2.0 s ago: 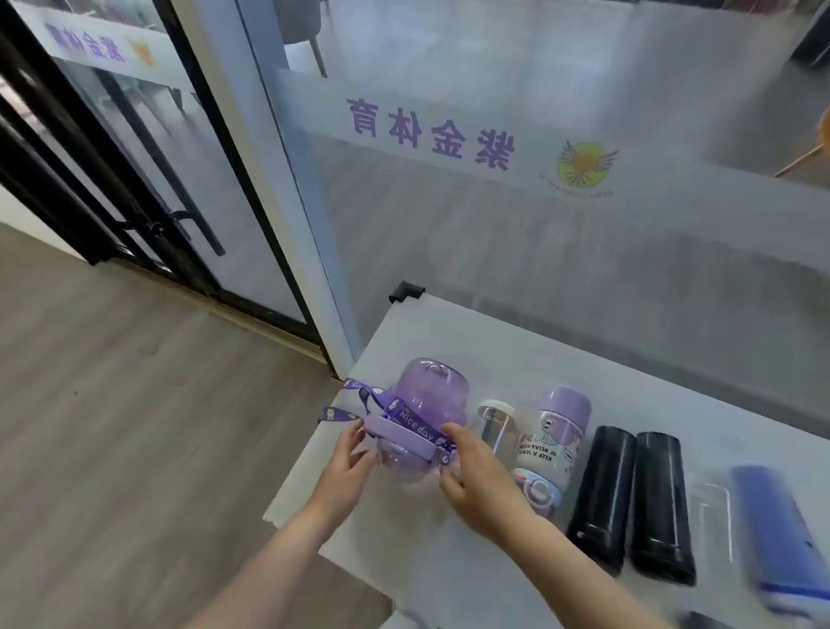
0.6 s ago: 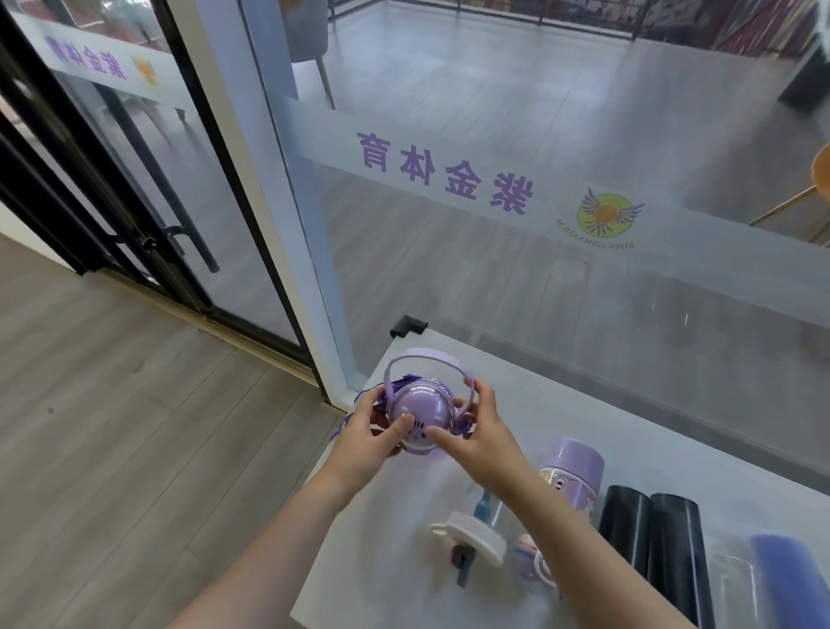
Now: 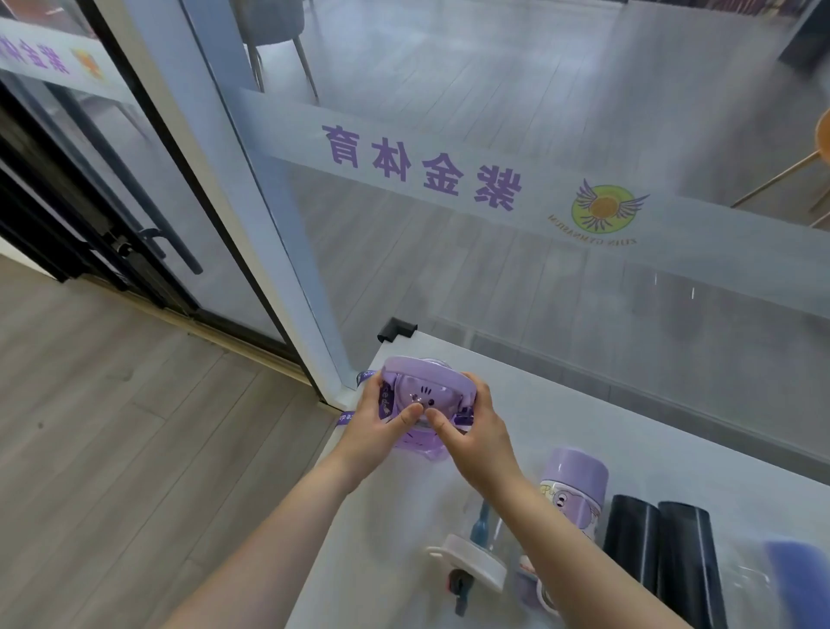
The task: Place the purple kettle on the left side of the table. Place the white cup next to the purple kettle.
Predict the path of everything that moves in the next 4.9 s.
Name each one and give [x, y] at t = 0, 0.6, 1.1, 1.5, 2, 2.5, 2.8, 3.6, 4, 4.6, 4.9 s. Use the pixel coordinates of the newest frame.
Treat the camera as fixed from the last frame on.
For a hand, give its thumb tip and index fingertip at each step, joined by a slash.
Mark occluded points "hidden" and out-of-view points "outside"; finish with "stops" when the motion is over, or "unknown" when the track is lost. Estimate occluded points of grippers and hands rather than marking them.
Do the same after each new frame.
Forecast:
purple kettle with handle and strap: [423, 402] [427, 333] stops
white cup with ring lid: [475, 547] [475, 547] [475, 547] [475, 547] [475, 547] [485, 533] [481, 532] [481, 529] [488, 478] [494, 364] [493, 350]
left hand: [425, 401]/[403, 365] [428, 322]/[408, 299] [424, 320]/[392, 294] [424, 319]/[402, 301] [413, 388]/[394, 360] [449, 572]/[452, 540] [452, 573]/[451, 531] [458, 515]/[466, 519] [426, 530]/[423, 478] [421, 560]/[412, 477] [421, 561]/[412, 476]
right hand: [427, 410]/[452, 375] [429, 326]/[451, 312] [448, 309]/[451, 305] [464, 293]/[455, 304] [483, 404]/[493, 380] [481, 588]/[485, 527] [487, 585]/[481, 527] [452, 576]/[510, 500] [468, 501]/[522, 449] [484, 374]/[522, 337] [483, 359]/[520, 324]

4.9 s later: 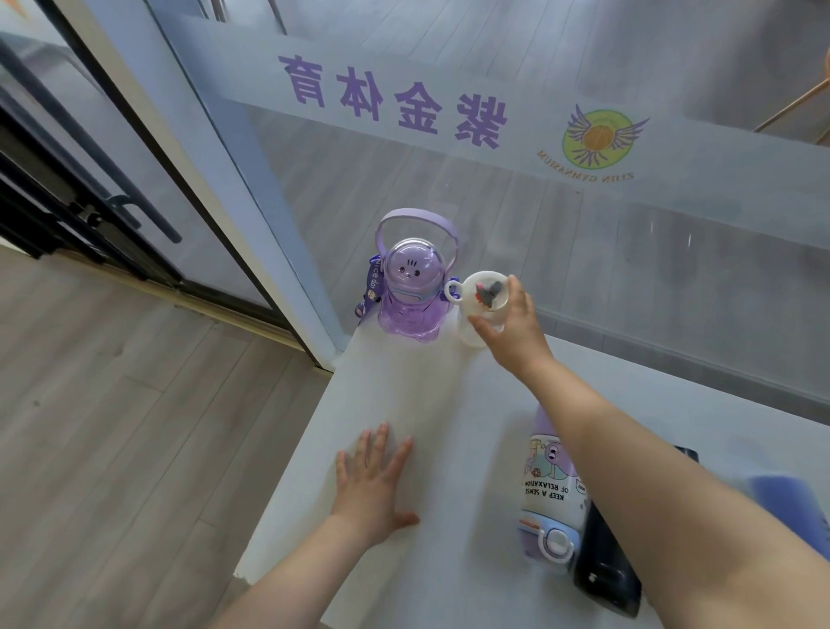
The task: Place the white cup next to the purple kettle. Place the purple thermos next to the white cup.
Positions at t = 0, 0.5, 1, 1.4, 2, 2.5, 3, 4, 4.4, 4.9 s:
purple cartoon thermos: [554, 490] [554, 490] [563, 488] [564, 486] [554, 506] [575, 516] [589, 506] [556, 332] [555, 314] [552, 320]
left hand: [416, 513]/[404, 434] [416, 511]/[405, 433] [491, 533]/[488, 474] [539, 571]/[525, 489] [555, 560]/[552, 477] [597, 545]/[586, 464] [524, 512]/[523, 446] [440, 528]/[435, 437] stops
right hand: [472, 314]/[510, 276] [525, 402]/[554, 356] [542, 539]/[583, 484] [540, 541]/[586, 493] [570, 540]/[559, 518] [548, 547]/[595, 487] [554, 536]/[617, 481] [525, 345]/[582, 324] [526, 322]/[583, 307] [554, 378]/[588, 345]

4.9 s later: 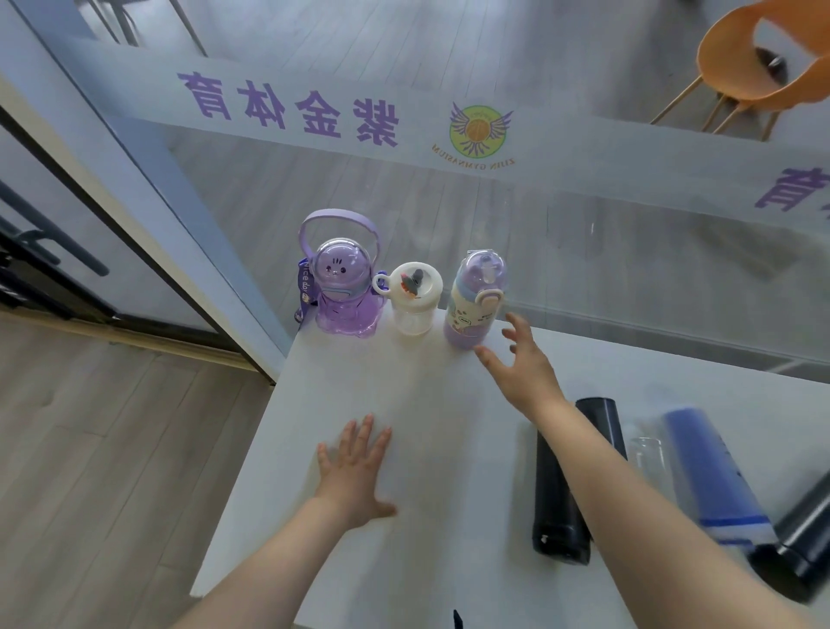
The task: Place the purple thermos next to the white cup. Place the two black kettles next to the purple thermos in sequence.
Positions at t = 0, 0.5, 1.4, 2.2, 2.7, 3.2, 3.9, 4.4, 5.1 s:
dark translucent bottle with black lid: [559, 497] [559, 497] [593, 513] [651, 486] [610, 450] [570, 362] [533, 299] stops
dark translucent bottle with wrist strap: [602, 428] [602, 428] [602, 428] [602, 428] [602, 428] [602, 428] [602, 428] [602, 428] [610, 474]
left hand: [396, 507]/[383, 425] [415, 534]/[411, 462] [468, 563]/[440, 466] [471, 525]/[437, 471] [466, 521]/[437, 473] [461, 519]/[438, 468] stops
right hand: [478, 348]/[506, 316] [591, 514]/[545, 469] [582, 570]/[542, 519] [607, 503]/[636, 433] [590, 472]/[619, 415] [563, 375]/[587, 325] [533, 309]/[554, 262] [550, 327]/[586, 267] [635, 501]/[587, 461]

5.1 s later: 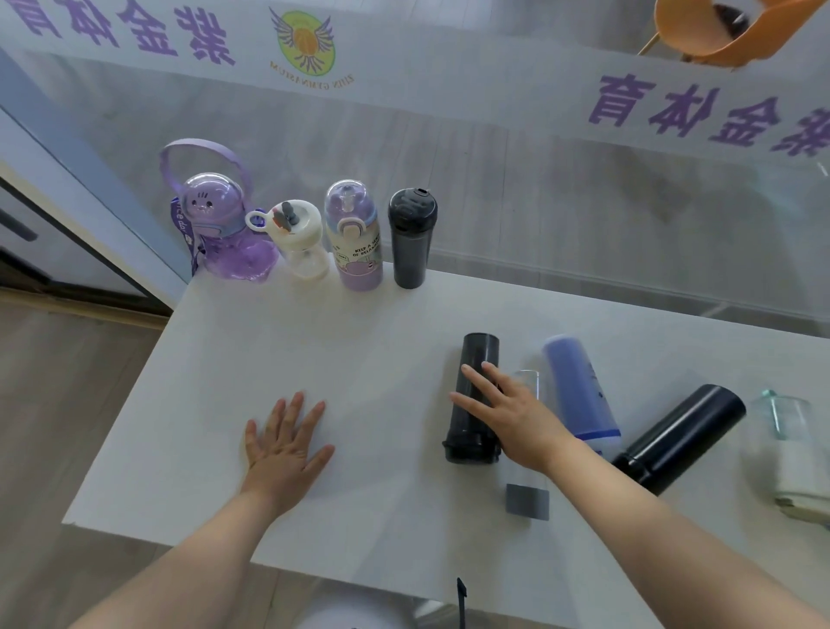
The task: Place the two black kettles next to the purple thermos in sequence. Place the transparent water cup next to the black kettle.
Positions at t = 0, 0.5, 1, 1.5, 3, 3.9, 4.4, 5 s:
dark translucent bottle with wrist strap: [475, 398] [455, 404] [461, 387] [474, 334] [460, 242] [462, 251] stops
transparent cup with gray lid: [527, 460] [527, 460] [527, 460] [527, 460] [527, 460] [527, 460] [520, 491] [524, 432]
left hand: [327, 445]/[315, 401] [325, 444]/[313, 400] [326, 445]/[315, 401] [327, 444]/[316, 401] [327, 439]/[316, 401] [327, 441]/[315, 401] [322, 437]/[317, 401] [424, 427]/[418, 387]
right hand: [502, 424]/[454, 387] [463, 428]/[451, 375] [452, 416]/[468, 361] [449, 358]/[488, 336] [430, 257]/[473, 252] [543, 434]/[495, 404] [554, 481]/[505, 441] [526, 458]/[545, 409]

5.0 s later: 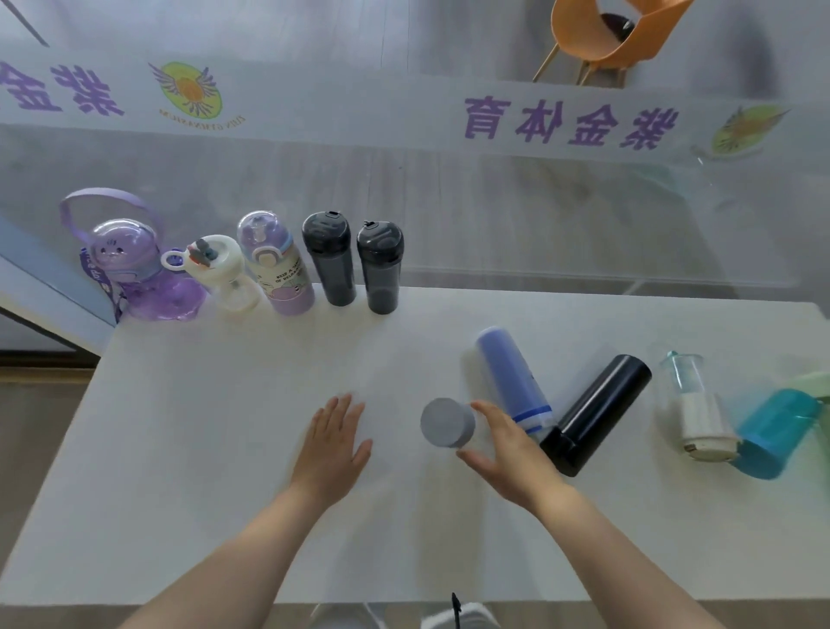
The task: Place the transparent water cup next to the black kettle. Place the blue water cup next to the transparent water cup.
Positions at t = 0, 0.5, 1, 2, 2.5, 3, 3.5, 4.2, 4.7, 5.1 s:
transparent cup with gray lid: [449, 424] [496, 410] [460, 341] [425, 263] stops
blue water cup: [514, 381] [514, 381] [514, 381] [514, 381] [495, 392] [487, 396] [509, 357] [484, 280] [479, 262] [478, 270]
left hand: [367, 436]/[357, 399] [405, 422]/[385, 389] stops
right hand: [459, 447]/[472, 399] [480, 436]/[488, 394] [454, 370]/[466, 337] [449, 308]/[455, 269] [539, 389]/[491, 376] [519, 415]/[486, 385] [498, 382]/[513, 345] [463, 302]/[501, 290] [455, 282]/[492, 274] [479, 320]/[512, 287]

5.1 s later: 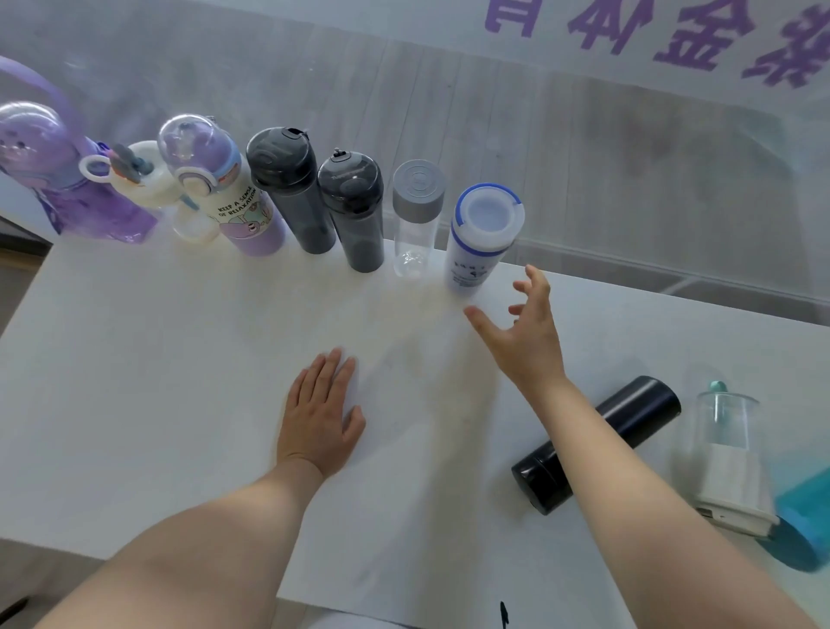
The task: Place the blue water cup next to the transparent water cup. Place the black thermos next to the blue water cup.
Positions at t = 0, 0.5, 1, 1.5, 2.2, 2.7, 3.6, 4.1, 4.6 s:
glossy black thermos: [597, 444] [597, 444] [604, 460] [578, 466] [597, 473] [611, 476] [587, 313] [564, 241] [563, 241]
left hand: [352, 408]/[347, 362] [353, 408]/[346, 363] [353, 408]/[348, 362] [451, 469]/[444, 400] [642, 505]/[612, 423] [656, 496]/[661, 414] [443, 472]/[435, 378] stops
right hand: [467, 309]/[524, 269] [595, 456]/[562, 415] [615, 493]/[573, 438] [554, 491]/[552, 437] [560, 510]/[594, 454] [560, 502]/[592, 459] [552, 347]/[586, 317] [532, 274]/[564, 247] [530, 275]/[561, 244]

